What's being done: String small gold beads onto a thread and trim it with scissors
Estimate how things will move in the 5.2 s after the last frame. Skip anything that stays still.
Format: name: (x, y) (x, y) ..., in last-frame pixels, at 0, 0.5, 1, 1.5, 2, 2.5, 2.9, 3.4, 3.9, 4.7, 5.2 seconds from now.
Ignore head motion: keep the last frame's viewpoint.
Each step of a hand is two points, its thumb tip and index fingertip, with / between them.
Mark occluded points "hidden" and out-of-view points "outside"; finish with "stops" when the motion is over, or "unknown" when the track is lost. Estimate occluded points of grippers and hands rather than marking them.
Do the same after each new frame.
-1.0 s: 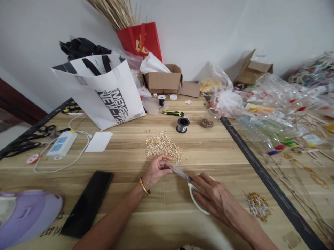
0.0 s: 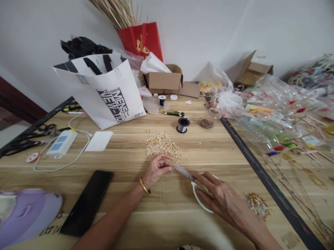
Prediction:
white-handled scissors: (196, 183) (195, 183) (195, 182) (194, 182) (194, 180) (193, 180) (192, 178) (191, 176) (192, 177) (194, 181) (194, 189)
right hand: (199, 188)/(189, 175) (198, 190)/(188, 176) (198, 187)/(190, 178) (198, 187)/(191, 180) (197, 187)/(190, 176) (197, 186)/(189, 177) (195, 185)/(188, 180) (195, 182)/(186, 175) (197, 183)/(188, 176) (197, 188)/(188, 176) (195, 196)/(188, 184)

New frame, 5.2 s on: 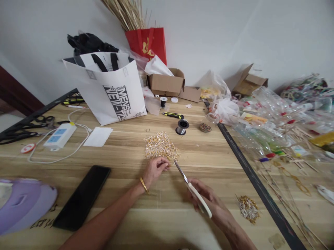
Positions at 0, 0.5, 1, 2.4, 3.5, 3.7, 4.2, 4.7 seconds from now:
white-handled scissors: (191, 187) (185, 186) (183, 181) (183, 180) (184, 180) (188, 180) (185, 199) (185, 200)
right hand: (192, 194)/(185, 183) (187, 185)/(181, 186) (186, 178)/(178, 179) (187, 177)/(179, 179) (185, 178)/(180, 179) (187, 182)/(181, 177) (191, 204)/(179, 198) (165, 168)/(166, 168)

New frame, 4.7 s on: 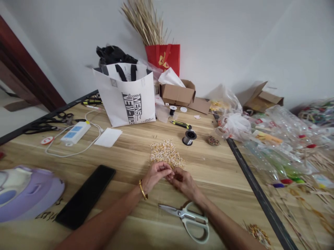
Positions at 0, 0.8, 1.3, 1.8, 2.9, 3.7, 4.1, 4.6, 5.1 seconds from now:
thin thread with gold beads: (172, 174) (172, 172) (173, 173) (174, 171) (175, 172) (172, 175) (165, 179) (163, 181) (164, 183)
left hand: (174, 171)/(172, 172) (172, 170)/(171, 170) (174, 174)/(172, 171) (173, 173)/(172, 168) (175, 176)/(173, 175) (167, 174)/(165, 176) (157, 176)/(160, 177) (155, 177)/(159, 178) (153, 177)/(159, 178)
right hand: (168, 178)/(170, 178) (174, 174)/(172, 175) (176, 172)/(174, 175) (179, 171)/(177, 174) (185, 168)/(183, 171) (181, 169)/(181, 173) (170, 184)/(170, 186) (173, 190)/(170, 193) (176, 189)/(174, 193)

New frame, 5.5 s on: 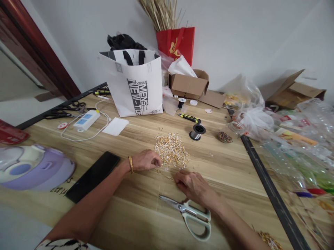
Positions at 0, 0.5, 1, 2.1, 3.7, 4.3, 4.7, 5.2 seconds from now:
black spool of silvery thread: (197, 132) (197, 132) (197, 132) (197, 132) hidden (204, 135) stops
thin thread with gold beads: (166, 176) (170, 176) (172, 173) (171, 172) (172, 178) (173, 178) (171, 178) (178, 181)
left hand: (155, 166)/(159, 168) (166, 167)/(165, 169) (175, 172)/(174, 173) (175, 169)/(174, 170) unknown
right hand: (181, 183)/(180, 187) (182, 171)/(177, 168) (177, 172)/(173, 174) (180, 184)/(174, 180) (190, 200)/(185, 204) (198, 192)/(194, 195) (209, 176)/(210, 182) (208, 185)/(207, 190)

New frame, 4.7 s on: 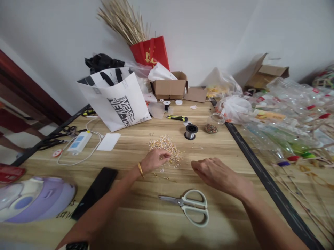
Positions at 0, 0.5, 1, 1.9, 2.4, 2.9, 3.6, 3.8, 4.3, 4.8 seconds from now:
thin thread with gold beads: (165, 178) (173, 180) (174, 179) (178, 177) stops
left hand: (170, 159)/(172, 158) (170, 180)/(172, 180) (171, 181)/(171, 180) (178, 182)/(176, 183) (176, 177)/(176, 178) stops
right hand: (198, 168)/(200, 173) (198, 177)/(198, 181) (182, 179)/(182, 181) (183, 174)/(185, 177) (183, 176)/(183, 178) stops

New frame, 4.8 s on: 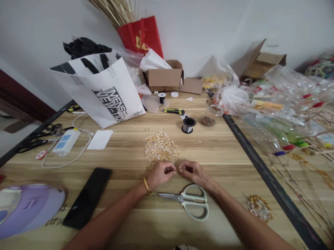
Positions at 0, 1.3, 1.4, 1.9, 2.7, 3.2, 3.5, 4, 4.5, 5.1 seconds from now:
right hand: (179, 171)/(180, 174) (178, 170)/(177, 170) (178, 169)/(177, 170) (179, 169)/(177, 169) (180, 172)/(173, 169) (180, 172)/(176, 173) (180, 169)/(178, 171) stops

